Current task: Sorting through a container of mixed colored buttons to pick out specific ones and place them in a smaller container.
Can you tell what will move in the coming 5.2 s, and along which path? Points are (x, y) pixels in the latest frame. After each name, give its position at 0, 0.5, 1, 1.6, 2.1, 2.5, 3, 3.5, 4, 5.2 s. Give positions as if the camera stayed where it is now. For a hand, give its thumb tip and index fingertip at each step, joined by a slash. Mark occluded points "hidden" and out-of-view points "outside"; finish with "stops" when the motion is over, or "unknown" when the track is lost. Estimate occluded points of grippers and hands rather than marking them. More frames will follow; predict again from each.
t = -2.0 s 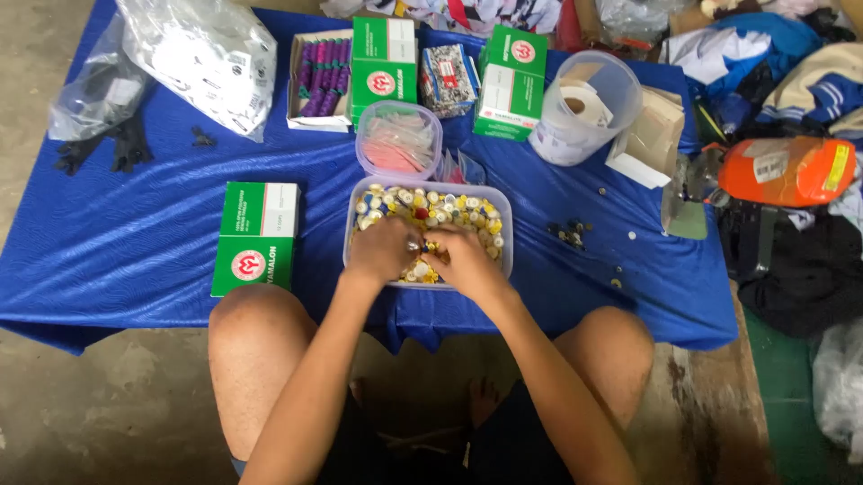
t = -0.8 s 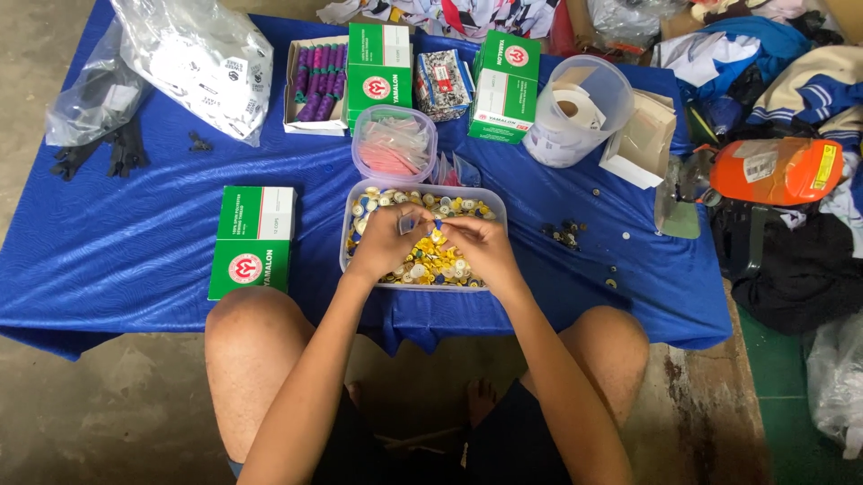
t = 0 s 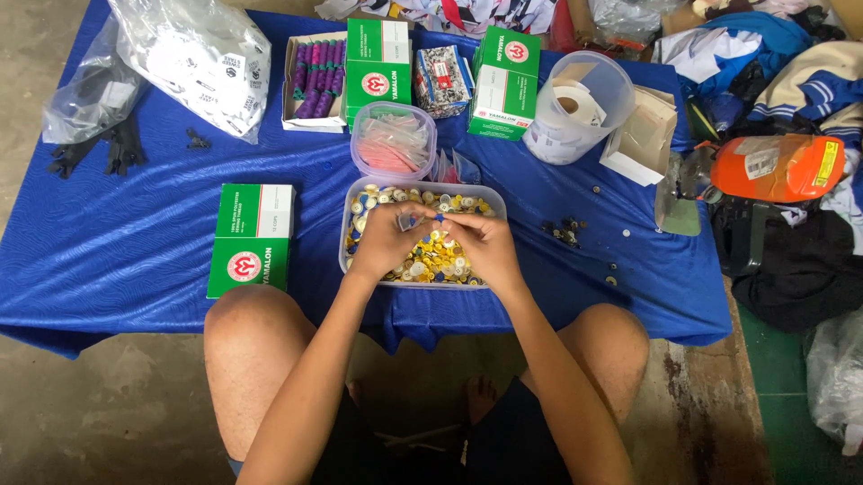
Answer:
blue button: hidden hidden hidden hidden hidden (435, 224) (445, 215) (455, 211) hidden hidden
left hand: (436, 220)/(440, 210) (441, 233)/(439, 200) (443, 239)/(444, 220) (421, 237)/(425, 232) (414, 239)/(418, 225) (431, 225)/(435, 216) (439, 220)/(443, 210) (447, 226)/(448, 210) (444, 229)/(448, 219) (424, 234)/(429, 226)
right hand: (446, 228)/(442, 217) (451, 220)/(451, 210) (444, 225)/(437, 225) (437, 240)/(435, 237) (443, 237)/(446, 230) (442, 233)/(436, 222) (453, 222)/(447, 215) (461, 213)/(460, 204) (451, 223)/(429, 212) (432, 234)/(427, 221)

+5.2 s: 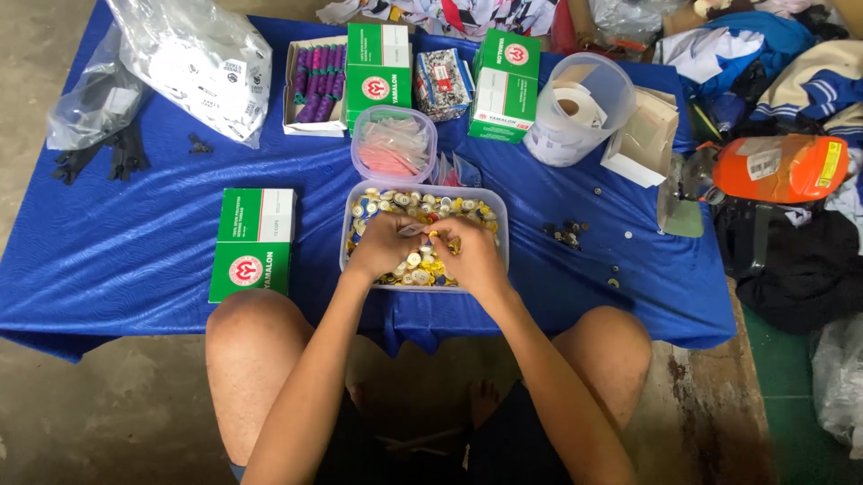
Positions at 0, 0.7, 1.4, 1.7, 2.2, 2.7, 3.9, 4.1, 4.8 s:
small clear plastic bag: (410, 230) (403, 226) (404, 225) (407, 220) (409, 243) (426, 242) (421, 227) (425, 219) (422, 192)
blue button: (425, 237) (438, 223) (440, 222) (448, 218) hidden hidden hidden hidden hidden
left hand: (425, 236)/(430, 229) (436, 225)/(438, 211) (435, 229)/(438, 219) (431, 219)/(438, 208) (418, 251)/(418, 246) (430, 253)/(439, 240) (427, 231)/(433, 228) (431, 228)/(433, 226) (448, 201)/(458, 197)
right hand: (433, 236)/(427, 224) (440, 231)/(442, 218) (440, 230)/(442, 219) (450, 224)/(451, 219) (441, 248)/(429, 240) (443, 232)/(443, 226) (447, 235)/(444, 231) (443, 238)/(435, 231) (451, 214)/(451, 204)

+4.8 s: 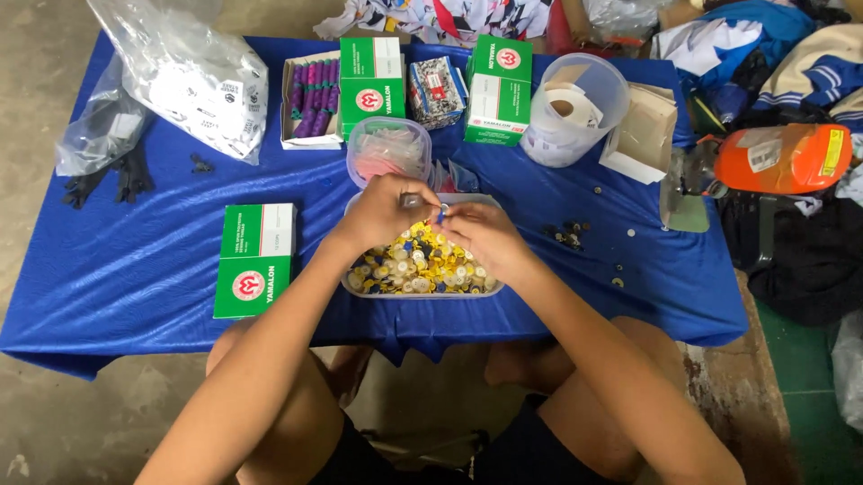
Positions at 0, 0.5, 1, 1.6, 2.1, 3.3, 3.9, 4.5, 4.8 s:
small clear plastic bag: (411, 202) (418, 211) (432, 212) (435, 221) (428, 220) (391, 222) (404, 222) (404, 212) (404, 210)
blue button: (440, 216) (462, 208) (458, 200) (445, 216) hidden hidden hidden hidden hidden
left hand: (437, 209)/(447, 205) (436, 233)/(437, 194) (453, 235)/(454, 165) (449, 238)/(451, 169) (446, 232)/(448, 172) (387, 227)/(383, 226) (413, 236)/(409, 236) (426, 235)/(425, 229) (420, 229)/(424, 227)
right hand: (442, 223)/(442, 212) (469, 215)/(447, 191) (469, 205)/(446, 186) (450, 213)/(434, 204) (436, 223)/(428, 210) (410, 252)/(404, 242) (420, 253)/(419, 241) (430, 242)/(421, 232) (433, 233)/(421, 225)

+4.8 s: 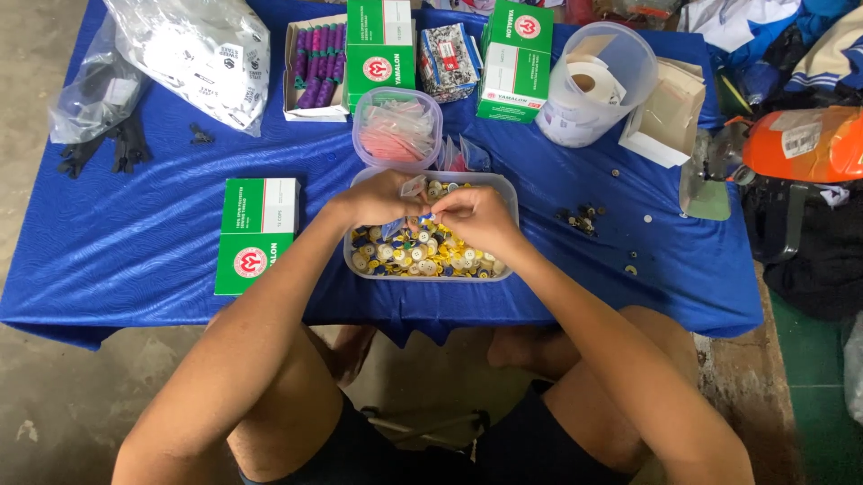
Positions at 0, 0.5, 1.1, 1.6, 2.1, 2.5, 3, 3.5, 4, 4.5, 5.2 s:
small clear plastic bag: (411, 190) (410, 187) (411, 198) (427, 214) (423, 210) (426, 213) (423, 212) (426, 215) (435, 221) (441, 222) (426, 181)
left hand: (428, 211)/(433, 209) (436, 206)/(430, 204) (414, 208)/(422, 196) (424, 227)/(435, 210) (425, 222)/(430, 209) (420, 224)/(427, 210) (419, 226)/(427, 208) (420, 228)/(429, 215) (432, 235)/(442, 221) (432, 230)/(440, 227) (450, 188)/(459, 179)
right hand: (441, 215)/(429, 206) (436, 217)/(432, 201) (441, 225)/(432, 218) (445, 228)/(442, 216) (444, 221)/(442, 213) (452, 208)/(446, 197) (444, 223)/(439, 217) (446, 221)/(445, 212) (460, 218)/(457, 207) (461, 217)/(459, 210) (458, 204)/(442, 189)

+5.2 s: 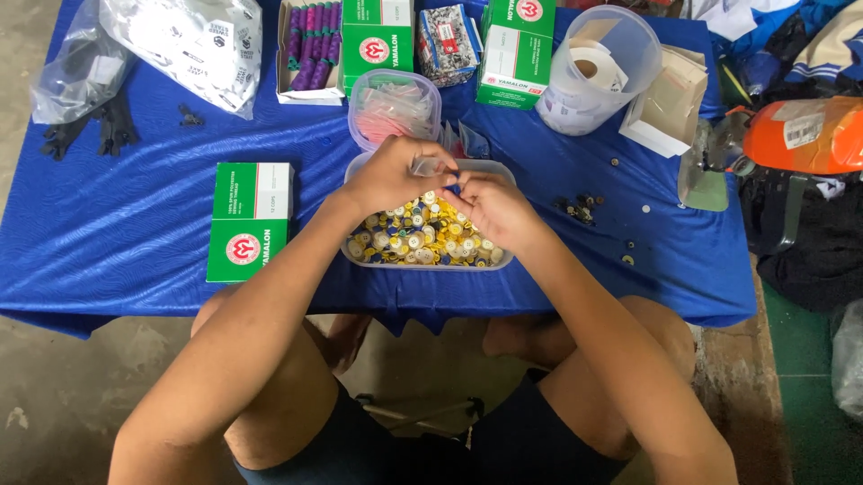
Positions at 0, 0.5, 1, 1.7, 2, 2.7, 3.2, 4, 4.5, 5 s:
small clear plastic bag: (426, 167) (422, 161) (420, 166) (447, 195) (443, 186) (441, 178) (401, 193) (420, 183) stops
blue button: (454, 187) (451, 181) (464, 165) (457, 179) hidden hidden hidden hidden hidden hidden
blue button: hidden hidden hidden hidden hidden hidden hidden (436, 205) (439, 193) (453, 173)
left hand: (451, 175)/(460, 165) (443, 162)/(461, 157) (440, 173)/(441, 168) (471, 225)/(461, 200) (463, 211)/(447, 193) (456, 193)/(454, 197) (409, 218)/(395, 201) (427, 205)/(422, 203) (435, 204)/(429, 200) (443, 206)/(440, 199)
right hand: (457, 192)/(441, 176) (458, 185)/(444, 165) (476, 176)/(461, 151) (473, 188)/(450, 166) (464, 178)/(442, 161) (459, 166)/(456, 163) (421, 230)/(412, 228) (433, 207)/(426, 200) (444, 199)/(436, 186) (455, 178)/(448, 167)

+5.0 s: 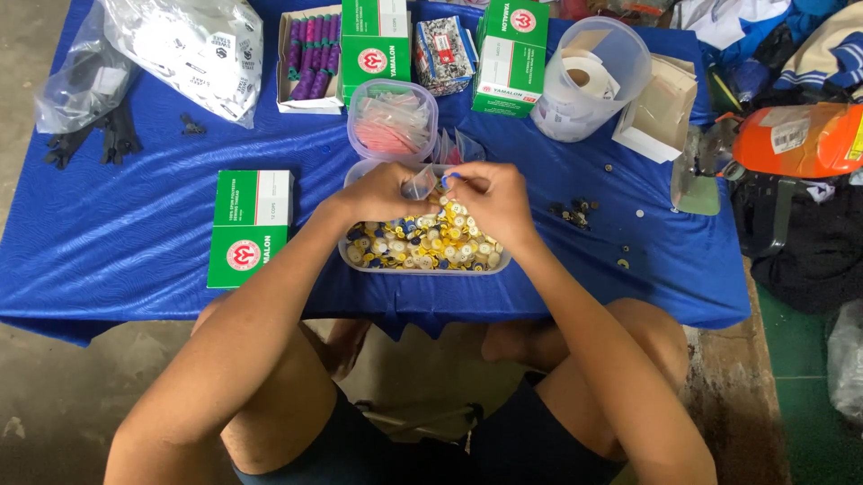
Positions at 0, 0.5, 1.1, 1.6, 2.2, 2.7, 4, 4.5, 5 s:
small clear plastic bag: (419, 185) (427, 195) (412, 203) (411, 205) (407, 183) (416, 199) (415, 194) (413, 175) (406, 166)
blue button: hidden hidden hidden hidden hidden hidden hidden (433, 194) (450, 175)
left hand: (440, 210)/(438, 203) (453, 218)/(445, 207) (413, 226)/(417, 201) (410, 223)/(412, 200) (411, 200)/(409, 190) (402, 205)/(405, 194) (408, 211)/(410, 202) (433, 182)/(433, 186) (435, 174)/(424, 172)
right hand: (452, 182)/(445, 172) (439, 195)/(430, 178) (439, 214)/(433, 207) (440, 198)/(437, 192) (430, 214)/(424, 206) (428, 215)/(426, 210) (435, 211)/(427, 202) (443, 198)/(430, 184) (456, 181)/(447, 163)

